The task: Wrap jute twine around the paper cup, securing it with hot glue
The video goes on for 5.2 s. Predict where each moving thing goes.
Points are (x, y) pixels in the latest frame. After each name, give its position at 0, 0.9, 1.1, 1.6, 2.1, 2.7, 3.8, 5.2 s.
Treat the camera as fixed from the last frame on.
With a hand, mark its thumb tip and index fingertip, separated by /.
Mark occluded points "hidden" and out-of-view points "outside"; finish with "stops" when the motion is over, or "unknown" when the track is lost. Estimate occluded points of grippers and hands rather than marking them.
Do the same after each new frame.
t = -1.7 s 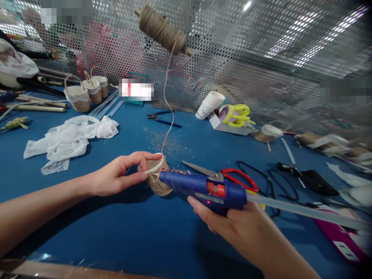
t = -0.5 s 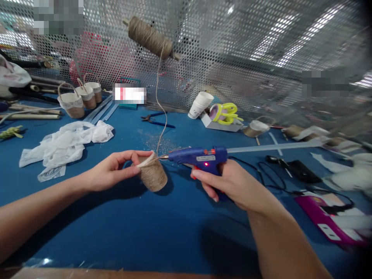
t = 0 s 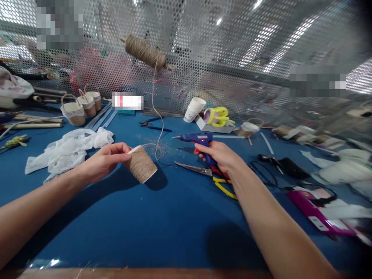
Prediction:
twine-wrapped paper cup: (142, 164) (151, 182) (153, 184) (157, 187) (159, 189) (161, 190) (155, 189) (156, 189)
blue hot glue gun: (201, 140) (189, 146) stops
jute twine strand: (159, 139) (160, 148) (170, 142) (169, 145) (165, 146) (160, 147) (158, 145) (155, 147)
left hand: (132, 156)/(127, 157) (144, 174)/(137, 178) (145, 175)/(139, 180) (146, 177)/(141, 182) (145, 181)/(141, 188) (145, 183)/(141, 190) (156, 194)/(153, 190) (152, 190)/(149, 189)
right hand: (192, 145)/(196, 151) (164, 149)/(162, 153) (168, 150)/(170, 153) (167, 154)/(169, 158) (164, 158)/(166, 162) (163, 159)/(163, 167) (161, 166)/(160, 170) (161, 169)/(161, 173)

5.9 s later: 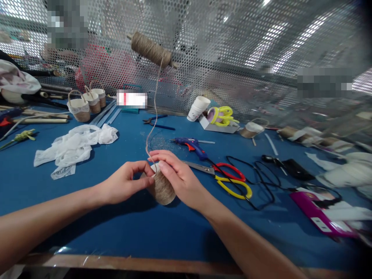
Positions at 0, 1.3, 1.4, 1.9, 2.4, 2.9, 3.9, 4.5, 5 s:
twine-wrapped paper cup: (162, 185) (157, 168) stops
blue hot glue gun: (192, 144) (205, 155) (202, 161) (193, 174) (194, 172) (192, 176) (197, 170) (196, 164) (198, 168)
jute twine strand: (148, 142) (145, 133) stops
left hand: (156, 178)/(150, 183) (146, 166)/(145, 169) stops
right hand: (160, 163)/(151, 163) (189, 165)/(184, 167) (188, 170)/(181, 171) (186, 178)/(180, 183) (192, 181)/(179, 184) (190, 185)/(181, 184) (193, 179)/(177, 180) (187, 174)/(189, 186) (192, 180)/(184, 186)

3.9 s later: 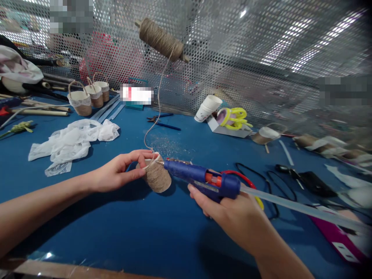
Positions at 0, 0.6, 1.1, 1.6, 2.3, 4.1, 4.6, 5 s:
blue hot glue gun: (206, 181) (205, 174) (206, 179) (203, 184) (205, 170) hidden (208, 172) (203, 166)
right hand: (199, 189)/(180, 188) (192, 183)/(193, 195) (197, 190)/(187, 196) (195, 193)/(186, 198) (190, 177)/(197, 189) unknown

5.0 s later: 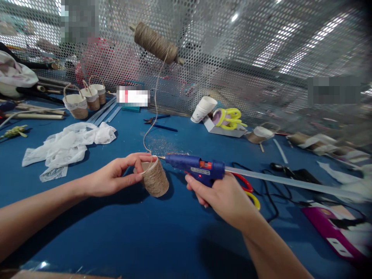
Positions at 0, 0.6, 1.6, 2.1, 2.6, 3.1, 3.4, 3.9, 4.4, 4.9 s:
twine-wrapped paper cup: (155, 177) (155, 180) (155, 191) (156, 198) (158, 205) (162, 199) (158, 196) stops
blue hot glue gun: (199, 167) (193, 147) (190, 153) stops
jute twine strand: (146, 134) (146, 134) (184, 141) (175, 144) (169, 147) (174, 145) (170, 146) stops
left hand: (143, 174)/(140, 178) (142, 178)/(140, 182) (146, 181)/(141, 186) (147, 184)/(142, 189) (146, 190)/(144, 195) (145, 196)/(145, 192) (157, 201)/(153, 193) (154, 195)/(145, 197) (153, 195)/(145, 196) (155, 188)/(149, 193)
right hand: (185, 176)/(193, 189) (189, 147)/(195, 158) (181, 155)/(179, 163) (176, 162)/(176, 170) (168, 167)/(165, 174) (173, 165)/(168, 174) (166, 174)/(167, 180) (168, 174)/(168, 182) (164, 174)/(164, 178) (164, 175)/(165, 180)

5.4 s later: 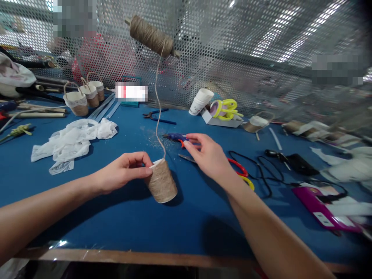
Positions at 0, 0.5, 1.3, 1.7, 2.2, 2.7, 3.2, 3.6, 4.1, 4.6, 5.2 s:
twine-wrapped paper cup: (161, 182) (158, 174) (155, 166) stops
blue hot glue gun: (186, 139) (186, 142) (201, 153) (198, 160) (195, 172) (200, 169) (201, 167) (201, 168) (203, 158) stops
left hand: (153, 171)/(148, 174) (150, 166)/(146, 169) (147, 159)/(143, 161) (149, 160)/(145, 163) stops
right hand: (185, 143)/(184, 138) (185, 144)/(190, 150) (190, 165)/(192, 172) (184, 172)/(190, 182) (186, 184)/(183, 182) (188, 180)/(186, 184) (190, 179)/(199, 198) (188, 182)/(193, 196) (189, 170)/(197, 182) (189, 171)/(205, 189) (189, 170)/(205, 187)

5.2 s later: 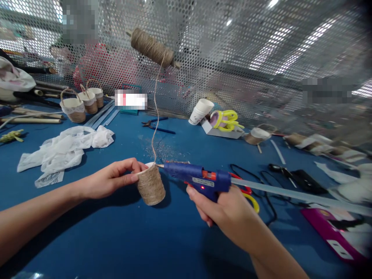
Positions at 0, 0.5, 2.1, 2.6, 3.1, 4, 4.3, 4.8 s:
twine-wrapped paper cup: (151, 184) (151, 185) (150, 185) (150, 184) (150, 185) (148, 188) (150, 192) (149, 194)
blue hot glue gun: (202, 179) (203, 177) (194, 191) (202, 183) (196, 173) (186, 143) (184, 147) (184, 147)
jute twine strand: (153, 140) (153, 140) (153, 140) (153, 140) (153, 140) (153, 140) (153, 140) (189, 146)
right hand: (187, 188)/(204, 210) (187, 189)/(200, 206) (178, 202)/(186, 219) (186, 192)/(201, 213) (182, 182)/(192, 198) (182, 144)/(182, 144) (162, 139)/(154, 158) (170, 165)/(174, 171)

